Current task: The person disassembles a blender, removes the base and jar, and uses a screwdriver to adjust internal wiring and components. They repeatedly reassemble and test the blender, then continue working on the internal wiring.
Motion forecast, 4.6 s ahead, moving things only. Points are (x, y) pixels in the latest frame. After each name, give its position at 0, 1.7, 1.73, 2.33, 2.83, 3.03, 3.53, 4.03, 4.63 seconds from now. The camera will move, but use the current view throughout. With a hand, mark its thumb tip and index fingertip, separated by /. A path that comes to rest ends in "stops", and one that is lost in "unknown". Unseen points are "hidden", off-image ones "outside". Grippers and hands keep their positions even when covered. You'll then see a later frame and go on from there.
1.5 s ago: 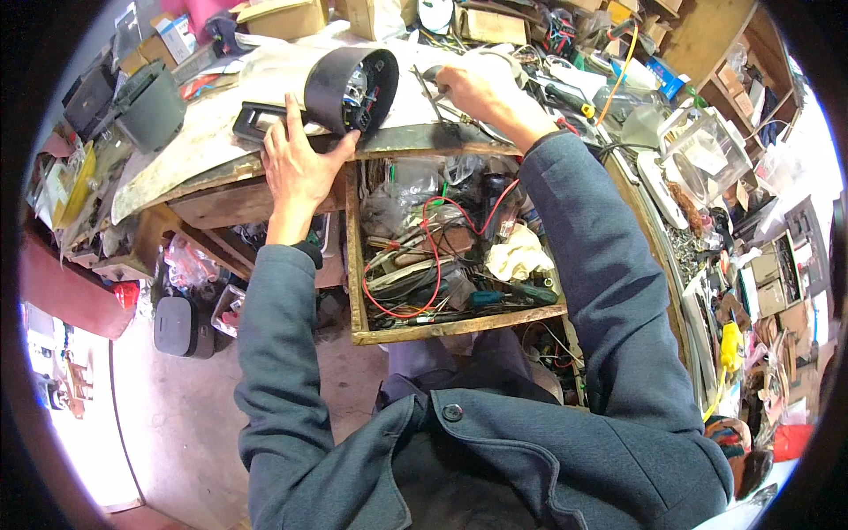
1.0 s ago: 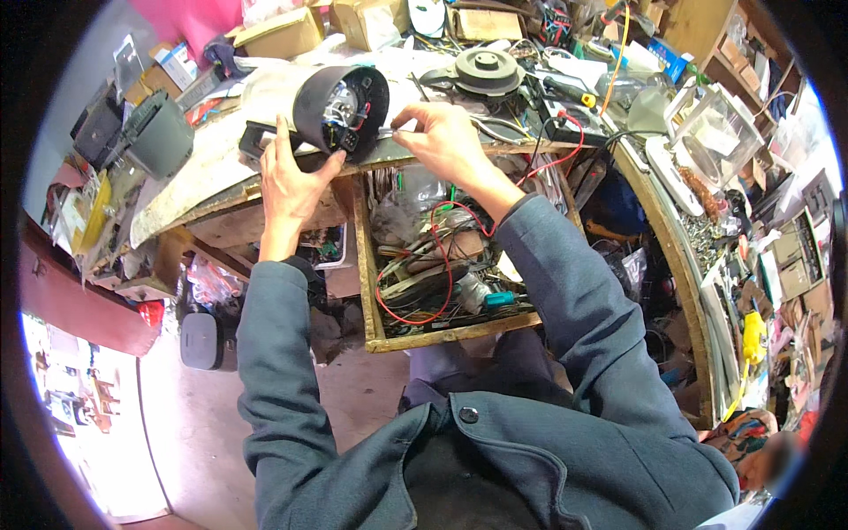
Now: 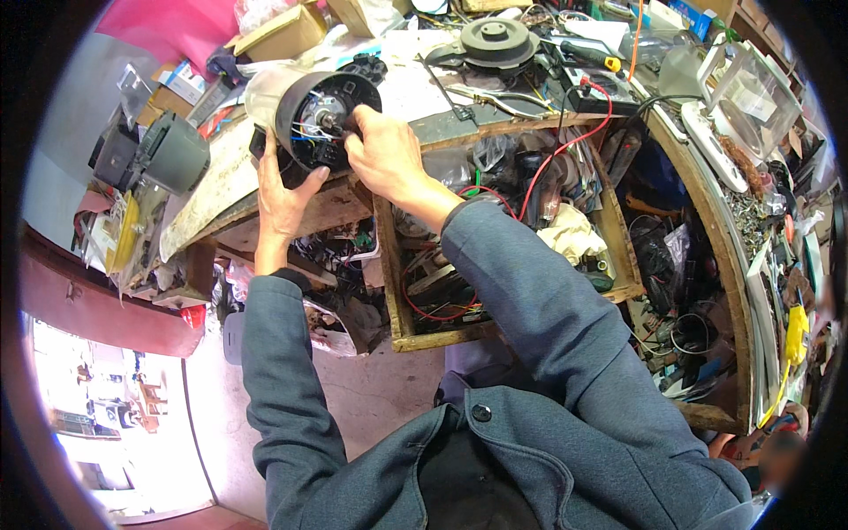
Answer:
blender jar with open black base and handle: (313, 114) (293, 115) (292, 117) (299, 120) stops
left hand: (325, 171)/(269, 127) (329, 169)/(308, 164) (337, 169)/(326, 169) (357, 125)/(376, 133) (359, 128)/(364, 153) (361, 131)/(371, 143) (356, 132)/(368, 142) (361, 125)/(371, 133) (367, 125)/(379, 129)
right hand: (354, 133)/(359, 130) (342, 104)/(371, 101) (339, 106)/(370, 102) (381, 108)/(405, 112) (373, 132)/(386, 154) (380, 145)/(396, 138) (371, 134)/(378, 167) (381, 138)/(407, 163) (383, 144)/(382, 123)

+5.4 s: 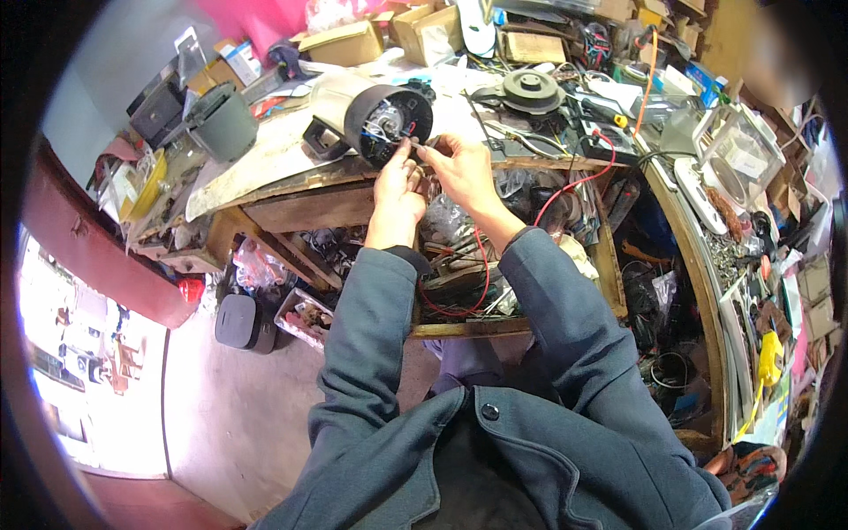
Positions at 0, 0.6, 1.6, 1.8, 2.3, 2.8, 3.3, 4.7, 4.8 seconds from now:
left hand: (404, 138)/(411, 147) (405, 138)/(409, 148) (393, 159)/(412, 142) (402, 136)/(413, 136) (401, 139)/(413, 134) (401, 138)/(417, 139) (399, 143)/(410, 140) (442, 218)/(458, 219) (444, 225)/(458, 229)
right hand: (421, 147)/(430, 152) (430, 145)/(423, 157) (415, 171)/(406, 152) (430, 143)/(442, 135) (428, 141)/(444, 166) (415, 171)/(413, 162) (431, 134)/(438, 133) (399, 148)/(415, 149) (403, 145)/(415, 153)

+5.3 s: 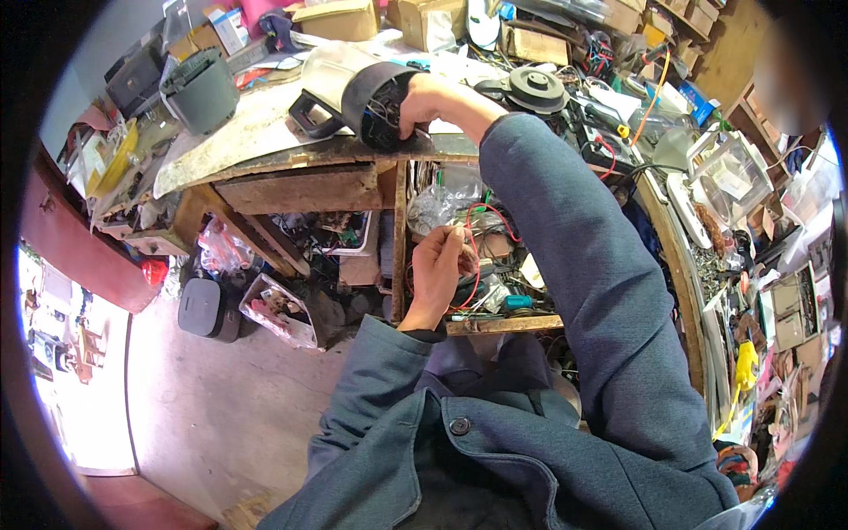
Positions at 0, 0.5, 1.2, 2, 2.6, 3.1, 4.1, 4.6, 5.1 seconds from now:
left hand: (456, 229)/(470, 234) (461, 233)/(474, 236) (463, 233)/(475, 239) (465, 236)/(477, 241) (470, 236)/(480, 243) (471, 237)/(476, 242) (472, 239)/(480, 246) stops

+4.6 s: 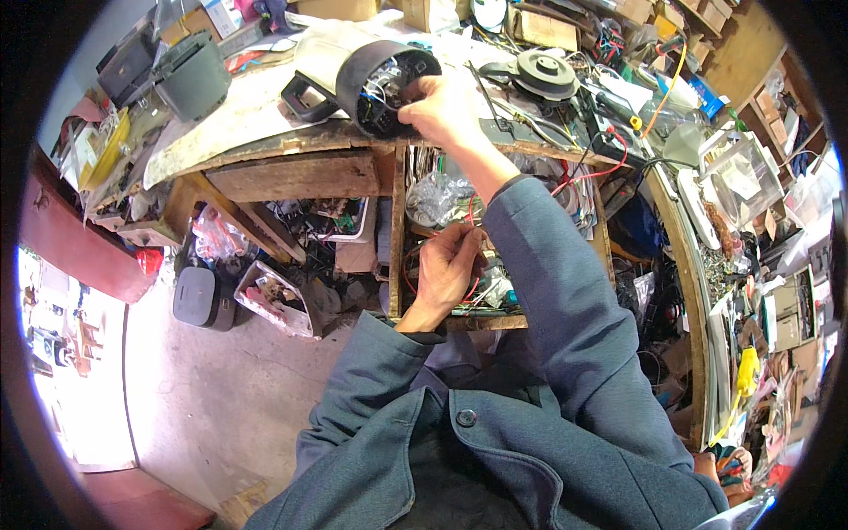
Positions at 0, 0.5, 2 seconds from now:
right hand: (400, 116)/(407, 102) (408, 118)/(412, 108) (415, 105)/(426, 105)

